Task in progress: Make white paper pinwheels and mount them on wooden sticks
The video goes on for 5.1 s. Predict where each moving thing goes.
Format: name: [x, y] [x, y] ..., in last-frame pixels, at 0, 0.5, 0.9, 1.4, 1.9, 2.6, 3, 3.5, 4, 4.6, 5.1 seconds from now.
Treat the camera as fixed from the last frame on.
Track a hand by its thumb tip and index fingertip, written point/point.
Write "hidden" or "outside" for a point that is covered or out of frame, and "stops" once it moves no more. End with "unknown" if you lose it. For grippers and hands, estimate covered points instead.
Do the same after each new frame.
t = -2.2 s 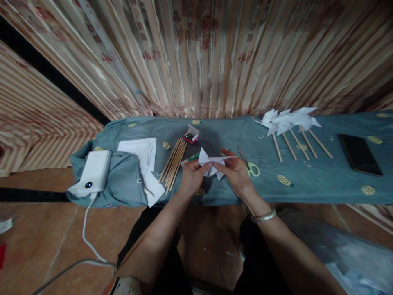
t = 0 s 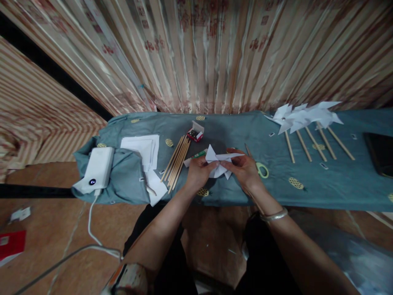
white paper pinwheel: [219, 161] [219, 162] [219, 164] [221, 161] [222, 160] [221, 164] [223, 169] [240, 173] [228, 177] stops
left hand: [219, 162]/[220, 161] [220, 164]/[220, 163] [219, 165]/[219, 165] [222, 163]/[221, 160] [222, 163]/[221, 160] [222, 167]/[222, 165] [225, 171]/[221, 169] [189, 158]/[191, 154] [193, 156]/[196, 152] [183, 156]/[185, 157] [187, 157]/[187, 158]
right hand: [220, 161]/[226, 151] [220, 164]/[226, 153] [220, 164]/[226, 154] [221, 163]/[227, 155] [222, 163]/[228, 155] [223, 166]/[227, 156] [226, 172]/[230, 161] [241, 175]/[246, 165] [229, 180]/[234, 168] stops

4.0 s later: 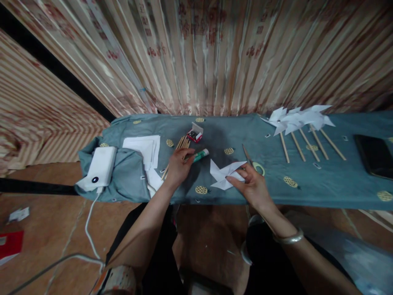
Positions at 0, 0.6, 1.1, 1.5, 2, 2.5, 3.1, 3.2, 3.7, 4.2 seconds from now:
white paper pinwheel: [225, 175] [225, 175] [227, 174] [228, 174] [228, 181] [236, 201] [231, 199] [230, 199] [228, 200] [228, 196]
wooden stick: hidden hidden hidden [179, 158] [195, 174] [221, 211] [219, 210] [219, 212] [217, 212] [220, 206]
left hand: [193, 156]/[195, 152] [183, 156]/[185, 156] [186, 157]/[186, 158] [182, 156]/[184, 155] [200, 167]/[201, 164] [232, 198]/[230, 197] [231, 201]/[229, 199] [231, 206]/[229, 202] [223, 201]/[223, 204] [225, 199]/[227, 204]
right hand: [226, 178]/[231, 167] [225, 176]/[230, 166] [227, 175]/[232, 166] [228, 176]/[233, 166] [230, 183]/[235, 171] [241, 203]/[240, 186] [236, 199]/[238, 184] [236, 198]/[238, 184] [235, 201]/[235, 185] [238, 197]/[234, 179]

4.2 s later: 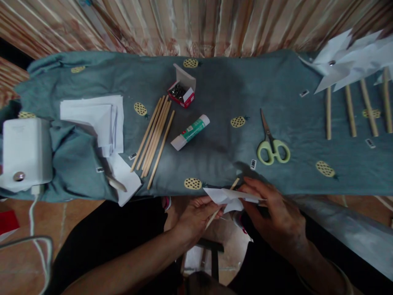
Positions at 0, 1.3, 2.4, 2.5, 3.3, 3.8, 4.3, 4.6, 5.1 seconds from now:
white paper pinwheel: [232, 198] [235, 195] [235, 184] [235, 183] [240, 186] [259, 181] [272, 192] [268, 186] [268, 163]
wooden stick: [219, 209] [223, 204] [219, 213] [220, 214] [221, 232] [231, 234] [242, 240] [241, 227] [237, 201]
left hand: [228, 203]/[227, 203] [225, 204]/[221, 209] [230, 205]/[228, 201] [230, 205]/[228, 200] [235, 219]/[238, 208] [254, 221]/[251, 206] [267, 235]/[258, 211] [258, 216]/[257, 212] [252, 193]/[252, 183]
right hand: [246, 196]/[246, 177] [245, 197]/[245, 176] [239, 184]/[240, 169] [239, 183]/[239, 170] [241, 188]/[245, 173] [255, 187]/[256, 169] [278, 203]/[268, 174] [277, 196]/[269, 172] [279, 180]/[272, 162]

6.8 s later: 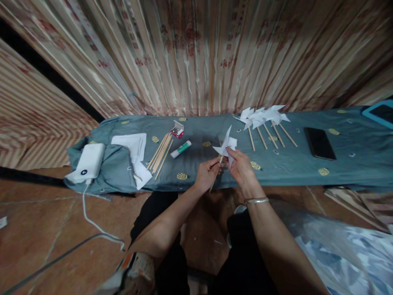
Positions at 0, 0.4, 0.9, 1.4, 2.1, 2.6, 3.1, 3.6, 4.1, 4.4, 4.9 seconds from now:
white paper pinwheel: [225, 148] [228, 152] [224, 152] [219, 150] [216, 147] [216, 147] [204, 139] [206, 141] [213, 136] [217, 138] [227, 144]
wooden stick: [217, 170] [221, 170] [217, 176] [213, 176] [210, 172] [210, 171] [204, 166] [203, 168] [207, 163] [210, 164] [215, 169]
left hand: [221, 164]/[226, 158] [223, 169]/[228, 162] [221, 168]/[226, 162] [218, 166]/[220, 162] [216, 163]/[216, 160] [216, 164]/[215, 158] [209, 158]/[207, 154] [207, 160]/[206, 157] [210, 165]/[208, 161] [213, 166]/[211, 163] [219, 172]/[216, 168]
right hand: [225, 147]/[228, 147] [226, 152]/[230, 152] [222, 152]/[225, 152] [223, 150]/[224, 151] [223, 151]/[226, 150] [219, 152]/[223, 154] [204, 171]/[206, 172] [198, 179]/[202, 180] [203, 172]/[206, 174] [237, 152]/[238, 158] [241, 146]/[242, 146]

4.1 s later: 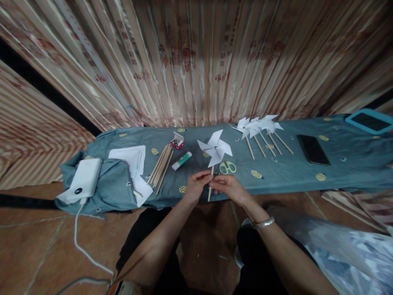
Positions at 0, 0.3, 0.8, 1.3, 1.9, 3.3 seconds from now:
white paper pinwheel: [216, 147] [219, 149] [230, 155] [228, 153] stops
wooden stick: [212, 175] [215, 176] [220, 180] [219, 179] [218, 178] hidden
left hand: [215, 176]/[212, 173] [218, 178]/[215, 175] [225, 184]/[220, 179] unknown
right hand: [208, 184]/[211, 186] [241, 163]/[242, 168] [245, 157]/[244, 156] [240, 160]/[240, 161] [234, 164]/[234, 166] [236, 163]/[235, 167]

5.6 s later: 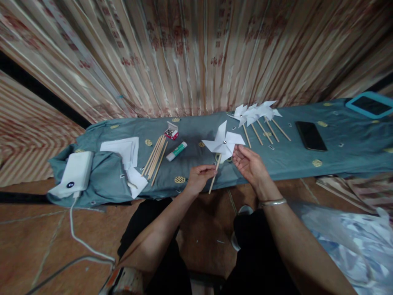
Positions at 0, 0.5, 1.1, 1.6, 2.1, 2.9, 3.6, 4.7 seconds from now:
white paper pinwheel: [224, 142] [228, 145] [226, 143] [224, 141] [226, 143] [226, 143] [226, 143] [236, 151]
wooden stick: [216, 169] [218, 171] [218, 169] [217, 169] [218, 169] [218, 169] [218, 169] [221, 176]
left hand: [221, 172]/[217, 168] [223, 174]/[218, 170] [223, 173]/[219, 169] [221, 172]/[217, 168] [223, 173]/[218, 169] [223, 173]/[219, 169] [223, 173]/[218, 169] [223, 179]/[222, 175]
right hand: [237, 146]/[237, 147] [235, 144]/[237, 145] [232, 147]/[237, 149] [238, 144]/[239, 144] [240, 144]/[242, 142] [237, 147]/[241, 143] [239, 144]/[241, 146] [249, 146]/[246, 143]

